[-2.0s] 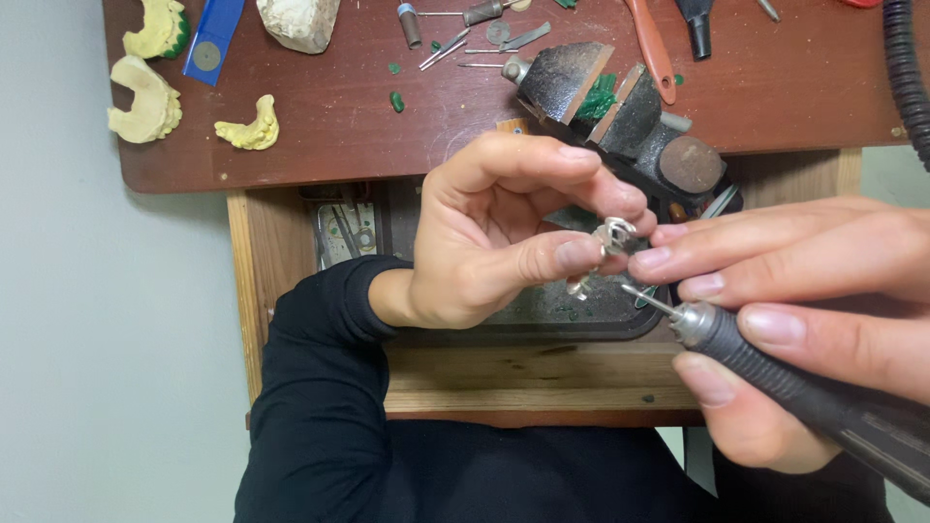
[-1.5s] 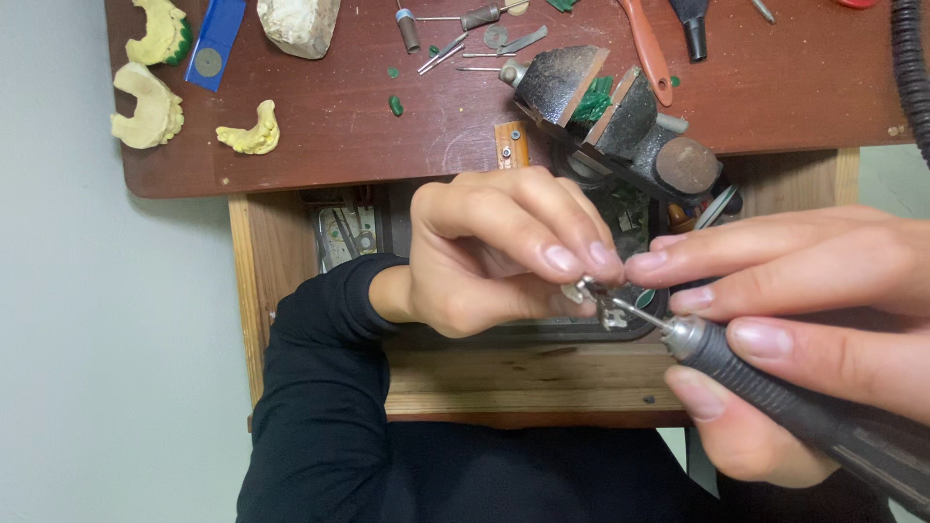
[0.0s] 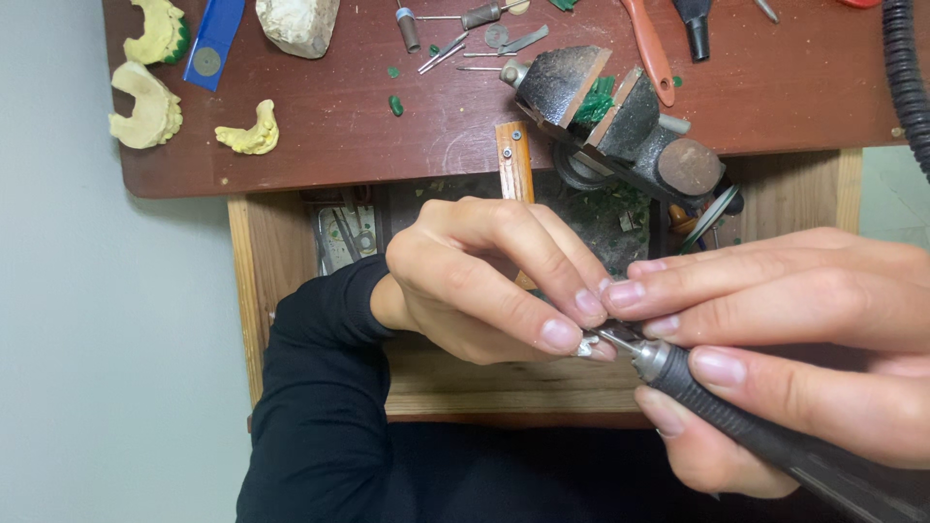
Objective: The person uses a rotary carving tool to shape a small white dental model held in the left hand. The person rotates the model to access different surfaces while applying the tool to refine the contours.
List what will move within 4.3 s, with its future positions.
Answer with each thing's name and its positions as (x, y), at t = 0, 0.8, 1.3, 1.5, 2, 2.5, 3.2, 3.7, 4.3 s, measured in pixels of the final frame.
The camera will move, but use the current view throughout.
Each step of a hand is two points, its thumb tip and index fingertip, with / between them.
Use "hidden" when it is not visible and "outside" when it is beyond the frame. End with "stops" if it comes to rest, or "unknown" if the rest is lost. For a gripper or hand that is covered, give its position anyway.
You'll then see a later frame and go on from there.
silver dental grill model: (590, 340) (590, 342) (587, 341) (588, 343) (587, 366) (594, 366) (596, 366) (594, 362) (590, 360)
black rotary carving tool: (777, 442) (778, 442) (777, 442) (778, 442) (785, 462) (786, 456) (785, 450) stops
left hand: (581, 340)/(565, 338) (587, 344)/(569, 340) (575, 344)/(565, 338) (585, 350)/(565, 339) (579, 359)/(571, 356) (576, 362)/(579, 366) (604, 376)/(583, 365) (592, 368)/(578, 359) (603, 369)/(576, 357)
right hand: (661, 382)/(675, 326) (666, 383)/(672, 323) (656, 384)/(687, 330) (659, 385)/(690, 332) (660, 397)/(680, 350) (662, 404)/(686, 372) (668, 386)/(669, 344) stops

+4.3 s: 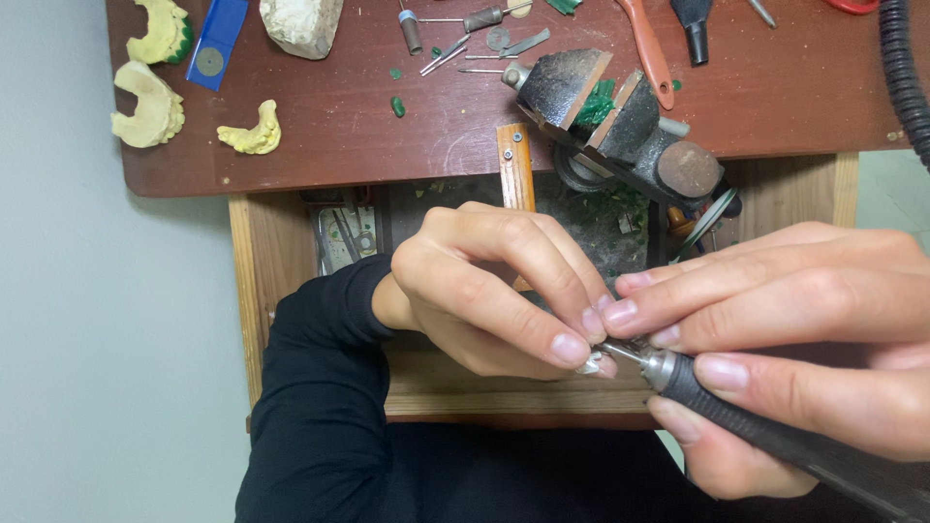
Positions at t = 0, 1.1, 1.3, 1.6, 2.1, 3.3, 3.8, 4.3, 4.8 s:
silver dental grill model: (593, 359) (593, 358) (596, 359) (557, 336) (554, 327) stops
black rotary carving tool: (785, 442) (780, 443) (808, 433) (802, 386) (777, 355) (762, 356) (762, 360) (759, 372) (757, 380)
left hand: (605, 367)/(579, 355) (591, 356)/(579, 354) (600, 381)/(586, 321) (581, 317)/(594, 276) (589, 303)/(592, 267) (592, 303)/(593, 267) (589, 304)/(590, 269) (584, 299)/(592, 264) (581, 302)/(588, 267)
right hand: (667, 378)/(673, 336) (658, 381)/(676, 342) (687, 385)/(692, 337) (690, 380)/(718, 349) (670, 346)/(699, 305) (652, 343)/(682, 301) (648, 349)/(675, 303) (642, 343)/(689, 310) (639, 347)/(686, 320)

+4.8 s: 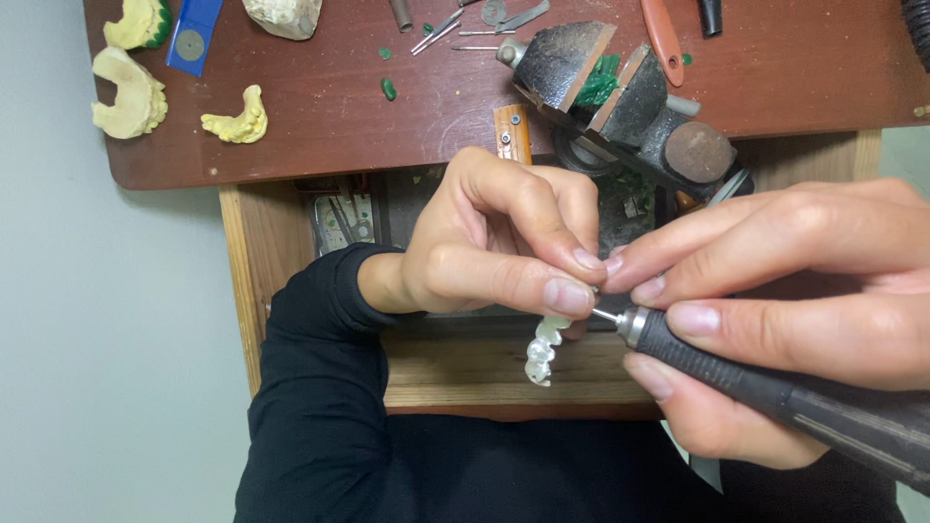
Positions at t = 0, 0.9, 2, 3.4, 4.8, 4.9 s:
silver dental grill model: (548, 333) (550, 338) (547, 341) (603, 367) stops
black rotary carving tool: (767, 392) (772, 392) (798, 374) (799, 450) (794, 431) (793, 431)
left hand: (577, 305)/(583, 269) (578, 318)/(586, 278) (580, 317)/(588, 276) (566, 390)/(555, 322) (572, 396)/(555, 328) (572, 398)/(555, 331)
right hand: (639, 351)/(691, 326) (649, 351)/(691, 327) (683, 361)/(708, 324) (663, 383)/(685, 337) (662, 373)/(673, 334) (662, 371)/(670, 335)

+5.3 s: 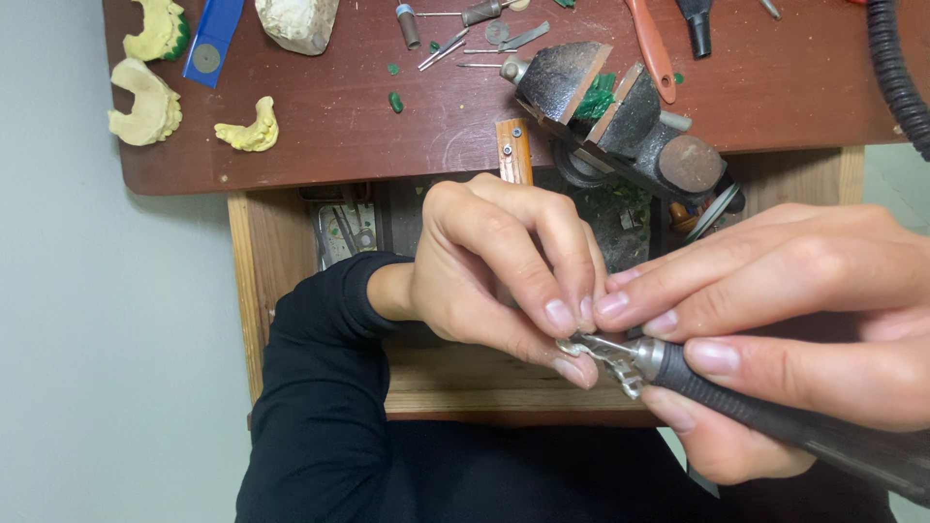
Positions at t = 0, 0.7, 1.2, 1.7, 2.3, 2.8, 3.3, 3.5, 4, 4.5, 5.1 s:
silver dental grill model: (606, 357) (605, 355) (573, 370) (559, 337) (561, 332) (557, 330) (555, 326) (553, 325) (551, 279) (578, 253) (548, 290)
black rotary carving tool: (782, 417) (782, 424) (810, 397) (786, 350) (766, 333) (767, 334) (765, 330) (763, 330) (843, 316) (839, 317) (824, 335)
left hand: (574, 390)/(559, 323) (572, 388)/(556, 320) (569, 374)/(575, 305) (586, 313)/(577, 268) (585, 300)/(570, 260) (584, 295)/(569, 260) (585, 289)/(569, 254) (583, 287)/(566, 256) (593, 254)/(580, 223) (574, 313)/(581, 229) (546, 332)/(537, 332)
right hand: (656, 373)/(667, 329) (657, 366)/(666, 336) (699, 380)/(735, 354) (677, 340)/(704, 306) (648, 325)/(693, 284) (646, 320)/(695, 280) (641, 319)/(689, 277) (641, 321)/(689, 280) (758, 331)/(785, 271) (728, 324)/(767, 272) (714, 339)/(747, 288)

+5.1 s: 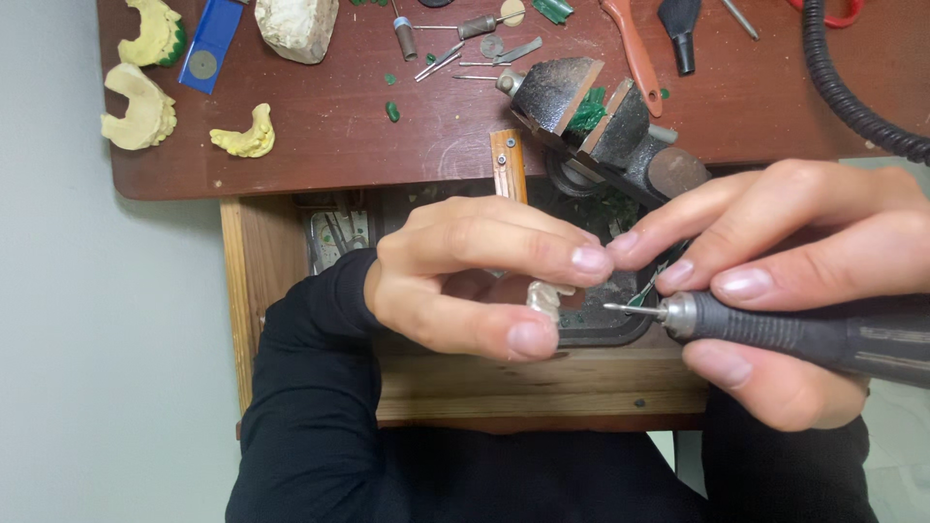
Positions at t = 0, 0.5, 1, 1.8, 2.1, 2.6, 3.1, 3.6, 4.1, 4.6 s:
silver dental grill model: (549, 293) (559, 283) (567, 290) (574, 279) (573, 297) (571, 294) (571, 299) (570, 304) (570, 312) (566, 312)
black rotary carving tool: (806, 336) (793, 335) (790, 319) (783, 333) (776, 326) (773, 322) (774, 308) (775, 307) (779, 309) (783, 313)
left hand: (547, 335)/(540, 333) (554, 297)/(539, 317) (557, 327)/(550, 324) (553, 312)/(551, 300) (558, 329)/(563, 334) (553, 323)/(563, 328) (566, 341)/(562, 336) (559, 342)/(562, 345) (568, 329)/(565, 356) (561, 335)/(559, 351)
right hand: (705, 341)/(736, 291) (686, 329)/(720, 289) (692, 320)/(711, 277) (681, 326)/(721, 287) (669, 317)/(706, 283) (666, 317)/(705, 277) (669, 310)/(696, 273) (669, 310)/(688, 272) (674, 313)/(695, 276) (686, 325)/(700, 281)

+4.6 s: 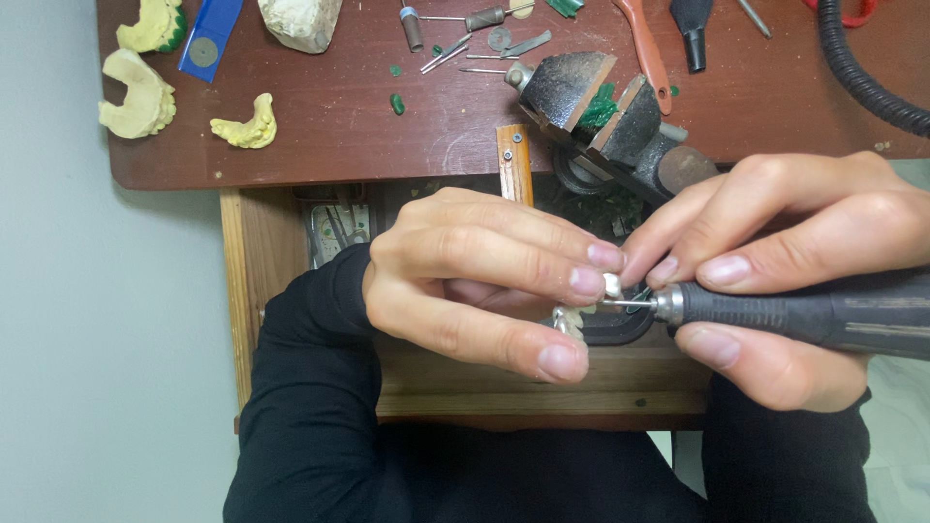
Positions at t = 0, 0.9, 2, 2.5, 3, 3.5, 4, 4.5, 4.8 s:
silver dental grill model: (580, 311) (582, 311) (583, 318) (575, 315) (570, 334) (573, 324) (577, 324) (570, 309) (569, 307)
black rotary carving tool: (802, 315) (796, 321) (800, 324) (793, 322) (804, 368) (783, 364) (786, 355) (821, 351) (829, 353)
left hand: (574, 335)/(573, 351) (583, 338)/(577, 361) (580, 360)/(586, 368) (579, 341)/(575, 361) (562, 357)/(558, 366) (446, 380)/(503, 344) (445, 365)/(538, 318) (590, 302)/(578, 320) (589, 284)/(599, 279)
right hand: (700, 326)/(716, 282) (682, 319)/(712, 276) (686, 319)/(709, 281) (673, 314)/(709, 278) (699, 354)/(723, 323) (673, 336)/(707, 313) (671, 330)/(715, 302) (718, 327)/(763, 302) (712, 333)/(773, 300)

